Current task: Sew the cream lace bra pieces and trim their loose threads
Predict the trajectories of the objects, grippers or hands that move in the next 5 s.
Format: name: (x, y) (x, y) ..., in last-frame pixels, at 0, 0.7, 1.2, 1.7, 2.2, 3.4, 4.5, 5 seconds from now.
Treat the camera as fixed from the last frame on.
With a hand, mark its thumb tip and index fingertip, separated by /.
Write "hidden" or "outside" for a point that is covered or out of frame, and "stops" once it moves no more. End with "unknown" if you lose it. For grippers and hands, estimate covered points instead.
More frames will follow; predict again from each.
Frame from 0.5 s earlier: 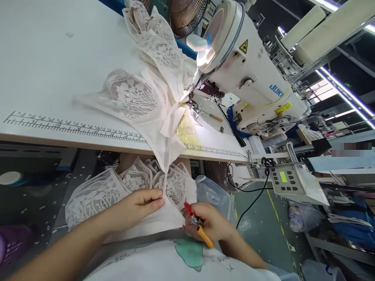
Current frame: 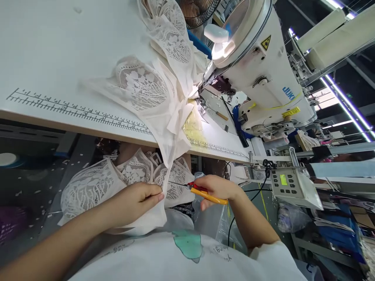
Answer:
orange and red scissors: (196, 189) (190, 184) (188, 183) (189, 192) (185, 184) (204, 194) (199, 195) (198, 201)
cream lace bra piece: (108, 195) (111, 195) (155, 192) (158, 195) (163, 204) (158, 194) stops
left hand: (165, 196)/(147, 206) (161, 197)/(143, 208) (175, 191)/(172, 201) (170, 189)/(177, 191) (178, 202)/(205, 199) (179, 185)/(171, 183) (186, 189)/(180, 191) (190, 190)/(182, 192)
right hand: (194, 214)/(203, 194) (186, 206)/(199, 188) (178, 203)/(181, 192) (180, 201)/(191, 196) (176, 212)/(184, 198) (193, 197)/(193, 198) (186, 209)/(187, 195) (195, 228)/(198, 209)

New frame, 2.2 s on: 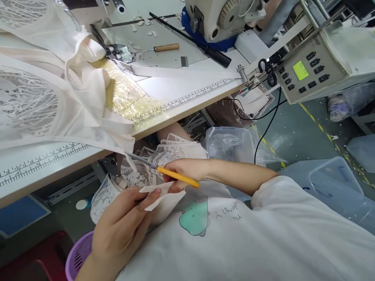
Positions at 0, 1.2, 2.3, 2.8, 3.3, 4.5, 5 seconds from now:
orange and red scissors: (164, 170) (187, 169) (179, 174) (184, 179) (187, 180) (182, 175) (193, 164)
cream lace bra piece: (149, 201) (142, 195) (146, 195) (143, 197) (142, 197) (145, 196) (127, 197)
left hand: (147, 203)/(168, 188) (142, 185)/(137, 186) (158, 180)/(158, 182) (156, 183)/(156, 185) (155, 180)/(155, 188) (158, 180)/(158, 184) unknown
right hand: (166, 200)/(170, 183) (171, 182)/(179, 178) (162, 201)/(169, 180) (184, 210)/(191, 183) (186, 211)/(197, 185) (168, 198)/(177, 180) (164, 200)/(174, 186)

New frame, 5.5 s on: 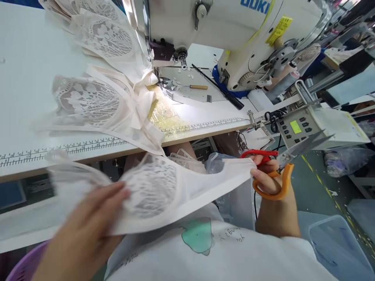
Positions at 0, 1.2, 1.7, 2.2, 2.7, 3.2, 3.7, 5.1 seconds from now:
orange and red scissors: (278, 165) (126, 119) (124, 124) (176, 214) (188, 178) (177, 175) (171, 177) (179, 182)
cream lace bra piece: (141, 195) (168, 170) stops
cream lace bra piece: (94, 103) (55, 152) (5, 175) (117, 215) (117, 213) (113, 212) (137, 206) (143, 198)
left hand: (132, 226)/(139, 197) outside unknown
right hand: (248, 170)/(249, 166) (137, 134)/(140, 123) (104, 158)/(129, 143) (168, 232)/(176, 218) (188, 202)/(194, 186) (178, 196)/(189, 174) (164, 199)/(169, 189) (173, 192)/(181, 183)

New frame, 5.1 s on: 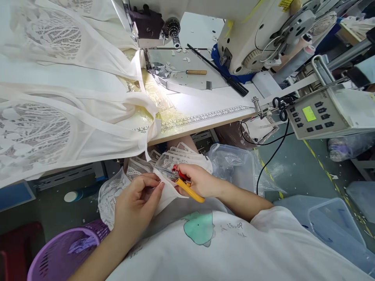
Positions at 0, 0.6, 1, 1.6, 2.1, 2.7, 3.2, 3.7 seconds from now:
orange and red scissors: (179, 180) (190, 184) (190, 180) (195, 190) (191, 177) (197, 186) (198, 186) (201, 178)
cream lace bra piece: (144, 197) (145, 198) (144, 199) (156, 198) (164, 193) (157, 194) (156, 194) (163, 192)
left hand: (161, 184)/(157, 188) (153, 182)/(142, 172) (150, 184)/(141, 169) (184, 191)/(179, 200) (180, 177)/(177, 179) (173, 175)/(172, 178) (172, 177)/(172, 179) (167, 180)/(162, 177)
right hand: (174, 191)/(182, 182) (178, 208)/(181, 184) (174, 191)/(184, 184) (182, 198)/(191, 190) (182, 198)/(190, 181) (196, 212)/(205, 194) (192, 202)/(207, 192) (184, 192)/(190, 181)

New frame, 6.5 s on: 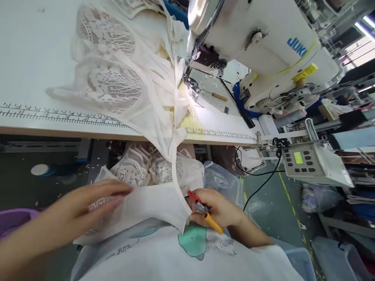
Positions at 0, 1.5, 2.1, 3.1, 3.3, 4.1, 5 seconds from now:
orange and red scissors: (203, 211) (185, 174) (191, 178) (192, 185) (197, 177) (195, 183) (193, 191)
cream lace bra piece: (132, 211) (140, 198) (148, 194) (148, 192) (152, 190) (153, 189) (149, 191)
right hand: (189, 219)/(199, 212) (174, 197)/(179, 187) (176, 188)/(189, 184) (180, 188)/(192, 186) (185, 186)/(191, 185) (181, 194)/(193, 187) (184, 216)/(197, 202)

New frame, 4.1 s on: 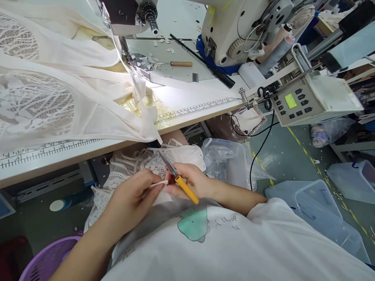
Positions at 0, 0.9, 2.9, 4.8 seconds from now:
orange and red scissors: (177, 178) (184, 183) (286, 141) (194, 172)
cream lace bra piece: (138, 199) (134, 202) (115, 204) hidden
cream lace bra piece: (47, 109) (47, 109) (47, 109) (113, 211)
left hand: (161, 184)/(162, 191) (153, 180)/(154, 186) (109, 229)/(114, 203) (155, 183)/(161, 192)
right hand: (162, 197)/(177, 183) (180, 211)/(192, 192) (251, 148)/(253, 147) (196, 202)/(196, 181)

